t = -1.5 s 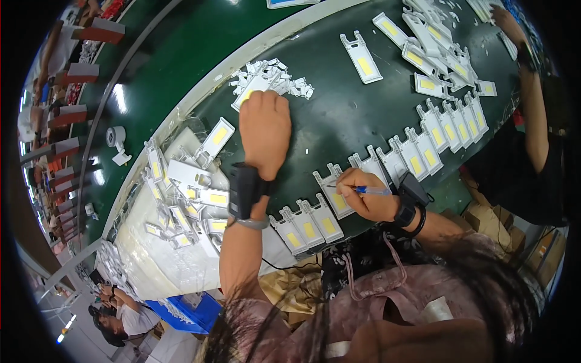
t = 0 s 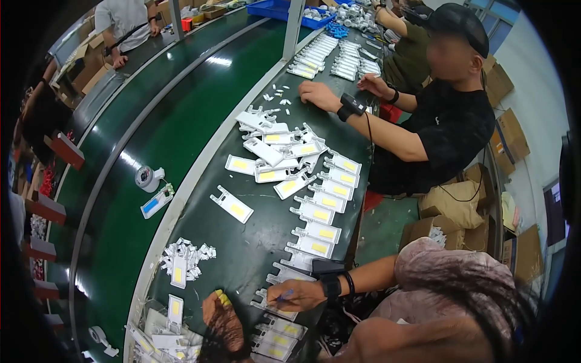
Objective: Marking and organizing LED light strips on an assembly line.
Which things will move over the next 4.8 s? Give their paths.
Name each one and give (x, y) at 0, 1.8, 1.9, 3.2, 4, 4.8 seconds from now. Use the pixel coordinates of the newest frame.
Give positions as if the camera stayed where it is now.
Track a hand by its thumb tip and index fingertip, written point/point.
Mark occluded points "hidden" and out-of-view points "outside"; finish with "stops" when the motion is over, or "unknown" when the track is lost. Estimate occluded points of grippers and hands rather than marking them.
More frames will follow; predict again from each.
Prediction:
blue and clear pen-like tool: (285, 296) (298, 286) (299, 287) (334, 311) (311, 310) (310, 311)
left hand: (223, 299)/(220, 294) (237, 316)/(231, 304) (239, 319)/(232, 307) (284, 331)/(276, 325) (296, 329)/(277, 321) (296, 329)/(279, 321)
right hand: (275, 308)/(273, 304) (282, 300)/(284, 300) (282, 301)/(283, 299) (305, 315)/(297, 319) (291, 320)/(285, 318) (289, 319)/(285, 317)

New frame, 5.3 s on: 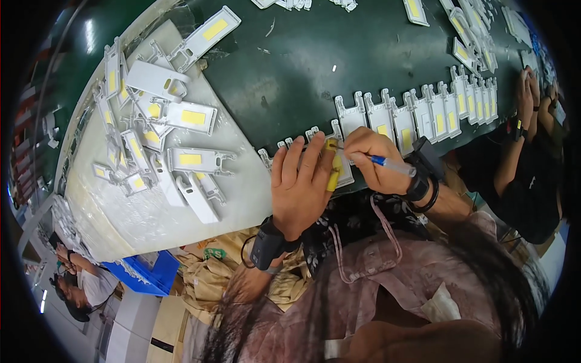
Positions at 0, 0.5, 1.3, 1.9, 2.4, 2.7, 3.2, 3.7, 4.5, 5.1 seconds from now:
blue and clear pen-like tool: (386, 162) (376, 165) (393, 167) (397, 165) (399, 160) (392, 156) (353, 223) (359, 222) (358, 217) (370, 221)
left hand: (328, 174)/(327, 150) (329, 174)/(329, 153) (290, 52)/(295, 30) (290, 23)/(297, 9) (285, 38)/(285, 22) (280, 108)/(280, 84) (276, 180)/(274, 167) (295, 171)/(295, 161) (298, 179)/(297, 164) (302, 181)/(299, 159)
right hand: (348, 156)/(346, 150) (339, 158)/(336, 151) (360, 159)/(361, 155) (366, 156)/(367, 153) (369, 155)/(370, 153) (369, 154)/(368, 153) (331, 209)/(313, 208) (330, 206)/(317, 204) (330, 205)/(320, 201) (335, 206)/(330, 203)

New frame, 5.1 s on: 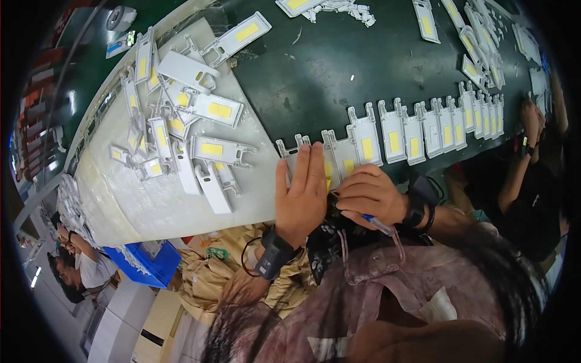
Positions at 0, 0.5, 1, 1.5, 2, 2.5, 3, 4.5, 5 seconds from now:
blue and clear pen-like tool: (377, 223) (380, 181) (374, 187) (374, 172) (370, 175) (363, 180) (386, 180) (393, 187) (394, 184)
left hand: (315, 181)/(314, 160) (322, 180)/(319, 163) (325, 180)/(319, 160) (323, 179)/(320, 158) (323, 179)/(322, 161) (324, 178)/(322, 162) (318, 178)/(319, 149) (302, 21)/(304, 20) (324, 26)/(334, 18)
right hand: (345, 207)/(340, 203) (348, 165)/(345, 165) (345, 170)/(341, 165) (341, 161)/(340, 158) (332, 165)/(333, 160) (327, 167)/(328, 161) (350, 165)/(350, 160) (362, 176)/(364, 174) (366, 175)/(366, 172)

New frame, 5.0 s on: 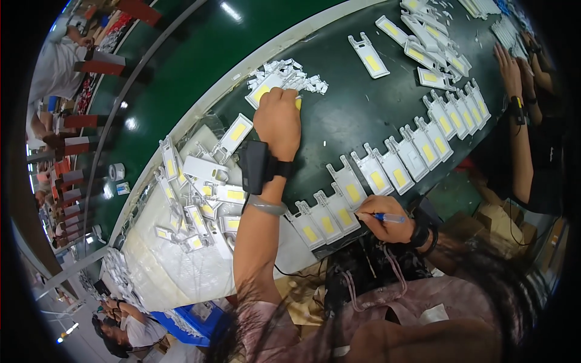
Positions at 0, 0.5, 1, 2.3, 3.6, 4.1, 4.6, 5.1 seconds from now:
blue and clear pen-like tool: (388, 217) (380, 244) (349, 260) (350, 258) (352, 256) (354, 225) (343, 222) (343, 225)
left hand: (292, 105)/(298, 94) (284, 183)/(289, 169) (294, 229)/(295, 220) (295, 224)/(296, 218) (296, 227)/(297, 219) (303, 235)/(300, 221) stops
right hand: (361, 217)/(360, 214) (352, 232)/(350, 225) (325, 254)/(316, 248) (325, 251)/(316, 245) (326, 247)/(319, 242) (327, 224)/(324, 226) (315, 219)/(317, 216) (315, 219)/(317, 215)

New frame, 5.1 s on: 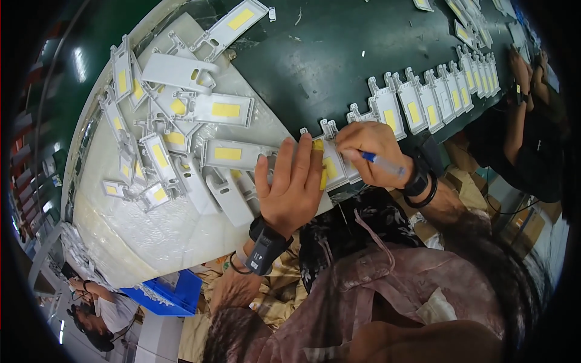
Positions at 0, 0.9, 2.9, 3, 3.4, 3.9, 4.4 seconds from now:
blue and clear pen-like tool: (379, 162) (380, 167) (369, 160) (368, 159) (371, 167) (397, 127) (451, 91)
row of white LED panels: (441, 97) (441, 97) (441, 97) (441, 97) (455, 101) (445, 89) (477, 70)
left hand: (315, 171)/(312, 152) (315, 172)/(313, 151) (315, 169)/(318, 151) (316, 168)/(320, 150) (327, 170)/(324, 137) (367, 141)/(371, 108) (429, 108)/(434, 77)
right hand: (342, 151)/(342, 147) (340, 153)/(346, 150) (328, 155)/(329, 149) (329, 154)/(328, 148) (350, 156)/(347, 139) (391, 114)/(395, 92) (443, 81)/(446, 66)

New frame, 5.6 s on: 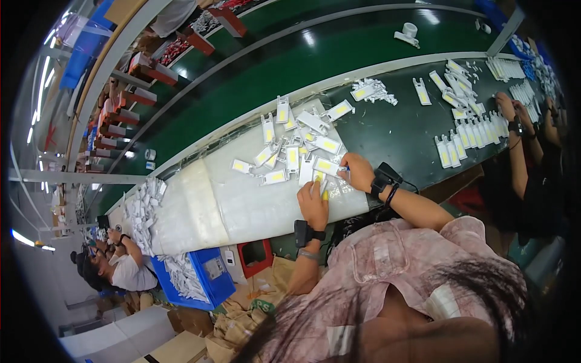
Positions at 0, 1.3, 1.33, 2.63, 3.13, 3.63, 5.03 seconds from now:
blue and clear pen-like tool: hidden hidden hidden hidden (392, 187) (405, 185) (398, 197)
white LED panel with yellow chip: (329, 168) (394, 162) (394, 163) (386, 161) (395, 159) (404, 157) (418, 160)
white LED panel with yellow chip: (319, 180) (335, 163) (339, 162) (374, 161) (383, 162) (393, 163) (406, 162)
white LED panel with yellow chip: hidden hidden hidden (319, 179) (348, 167) (382, 173) (394, 164)
white LED panel with yellow chip: hidden hidden hidden (329, 144) (329, 144) (329, 144) (387, 165)
left hand: (324, 195)/(319, 181) (332, 174)/(326, 153) (338, 171)/(333, 149) (315, 197)/(308, 185) (350, 184)/(339, 167) (369, 171)/(374, 157) (324, 128)/(325, 129)
right hand: (341, 173)/(343, 165) (391, 177)/(391, 168) (393, 177)/(393, 167) (374, 184)/(373, 174) (386, 183)/(384, 172) (402, 185)/(397, 173) (392, 189)/(388, 180)

